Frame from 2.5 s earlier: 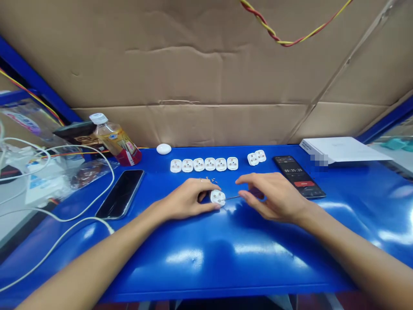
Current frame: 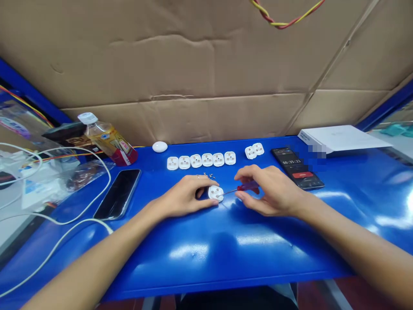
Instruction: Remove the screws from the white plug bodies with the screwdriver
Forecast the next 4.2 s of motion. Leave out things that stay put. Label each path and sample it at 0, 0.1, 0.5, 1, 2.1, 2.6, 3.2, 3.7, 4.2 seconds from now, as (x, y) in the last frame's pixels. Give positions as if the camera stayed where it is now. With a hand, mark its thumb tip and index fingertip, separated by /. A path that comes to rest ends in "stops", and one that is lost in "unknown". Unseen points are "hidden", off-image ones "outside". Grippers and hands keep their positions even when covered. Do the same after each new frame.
red-handled screwdriver: (240, 188) (236, 188) (239, 191) (241, 181) (234, 187) (244, 172) (251, 155) (258, 153) (252, 168)
white plug body: (216, 193) (216, 193) (216, 193) (217, 195) (220, 193) (237, 172) (242, 156) (242, 158) (239, 165)
white plug body: (250, 152) (250, 152) (250, 152) (250, 152) (250, 152) (250, 152) (250, 152) (253, 158) (251, 179)
left hand: (220, 204)/(222, 190) (220, 203)/(222, 190) (220, 204)/(222, 190) (218, 197)/(220, 178) (215, 199)/(211, 196) (206, 174)/(206, 173) (207, 174)/(207, 173) stops
right hand: (239, 191)/(236, 183) (239, 189)/(237, 183) (244, 188)/(237, 189) (245, 178)/(239, 178) (228, 197)/(215, 181) (239, 179)/(235, 169) (245, 161)/(243, 148) (257, 162)/(255, 152) (251, 183)/(251, 173)

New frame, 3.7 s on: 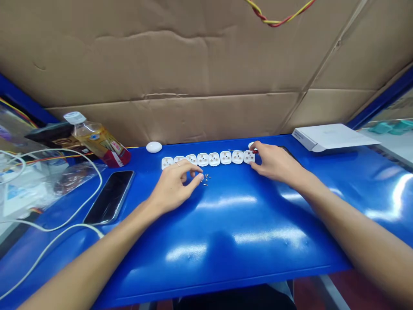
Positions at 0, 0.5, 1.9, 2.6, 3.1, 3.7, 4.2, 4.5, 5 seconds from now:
red-handled screwdriver: (254, 152) (247, 167) (255, 154) (236, 166) (234, 180) (239, 178) stops
white plug body: (248, 157) (247, 178) (248, 186) (248, 186) (216, 191) (210, 187) stops
left hand: (202, 174)/(203, 173) (202, 176)/(203, 176) (202, 176)/(203, 174) (203, 183)/(211, 178) (210, 198)/(219, 179) (212, 195)/(214, 181) (212, 197)/(217, 182) stops
right hand: (253, 161)/(250, 152) (247, 182)/(247, 172) (241, 162)/(246, 158) (232, 178)/(227, 174) (223, 190)/(220, 182) (239, 182)/(229, 182) (242, 186)/(231, 186) stops

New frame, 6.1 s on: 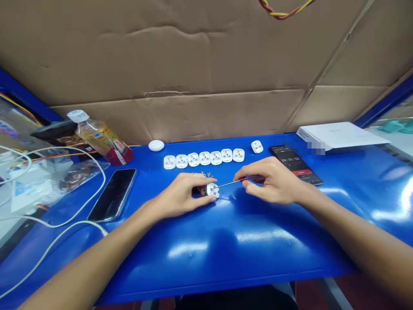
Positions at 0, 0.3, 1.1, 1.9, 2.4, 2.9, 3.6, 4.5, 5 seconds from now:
right hand: (247, 184)/(236, 186) (241, 180)/(235, 177) (237, 186)/(234, 177) (239, 181)/(235, 173) (241, 178)/(236, 171) (244, 182)/(237, 173) (241, 180)/(236, 174) (239, 176)/(237, 173) (243, 171)/(241, 167)

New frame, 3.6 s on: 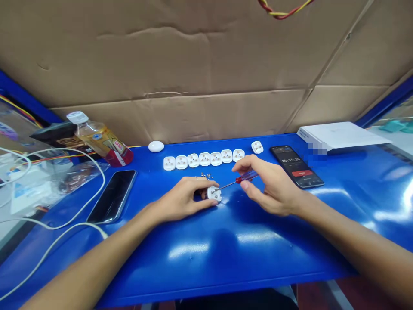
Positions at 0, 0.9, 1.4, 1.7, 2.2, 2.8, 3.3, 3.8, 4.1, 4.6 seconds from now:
red-handled screwdriver: (239, 180) (240, 180) (241, 175) (239, 171) (235, 173) (244, 175) (242, 181) stops
left hand: (219, 203)/(223, 190) (219, 204)/(223, 190) (217, 205)/(220, 184) (211, 185)/(212, 181) (211, 183)/(212, 182) (202, 170)/(206, 172) (219, 204)/(216, 185) (220, 206)/(221, 189) stops
right hand: (241, 182)/(236, 176) (239, 177)/(237, 174) (242, 172)/(241, 169) (239, 170)/(238, 169) (236, 171)/(234, 170) (242, 165)/(240, 165) (240, 173)/(235, 173) (239, 176)/(233, 173) stops

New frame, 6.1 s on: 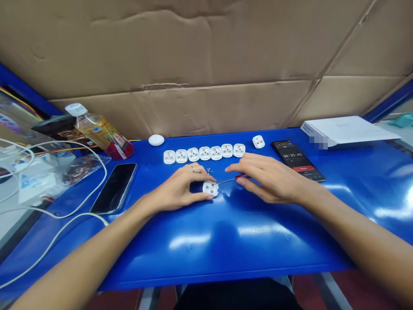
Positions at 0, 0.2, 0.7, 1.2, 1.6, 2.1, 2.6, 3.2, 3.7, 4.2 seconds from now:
red-handled screwdriver: (237, 177) (238, 175) (238, 172) (239, 175) (240, 176) (239, 174) (240, 176) (239, 174) (240, 172) (235, 168)
left hand: (215, 198)/(219, 183) (215, 198)/(219, 182) (215, 197)/(219, 183) (215, 197)/(219, 182) (215, 198)/(220, 183) (215, 198)/(219, 183) (215, 199)/(220, 184) (215, 198)/(219, 184) (215, 199)/(220, 183) (209, 175)/(210, 174)
right hand: (238, 182)/(227, 174) (239, 176)/(230, 170) (239, 176)/(231, 169) (239, 175)/(233, 168) (241, 176)/(233, 169) (241, 178)/(231, 167) (240, 175)/(234, 167) (238, 178)/(233, 168) (241, 177)/(236, 169) (236, 173)/(234, 169)

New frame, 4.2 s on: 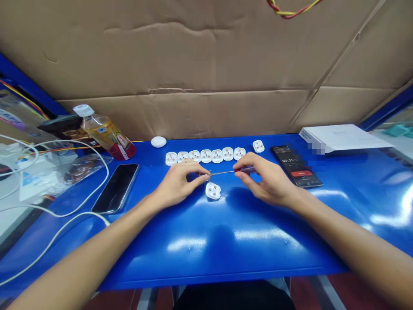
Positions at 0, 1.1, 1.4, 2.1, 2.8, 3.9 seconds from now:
red-handled screwdriver: (237, 171) (239, 186) (237, 186) (232, 189) (237, 185) (238, 185)
left hand: (211, 176)/(212, 176) (215, 202)/(215, 184) (215, 199)/(216, 185) stops
right hand: (238, 175)/(235, 172) (237, 183)/(233, 182) (235, 183)/(235, 181) (233, 191)/(240, 189) (236, 192)/(233, 184) (239, 186)/(235, 181)

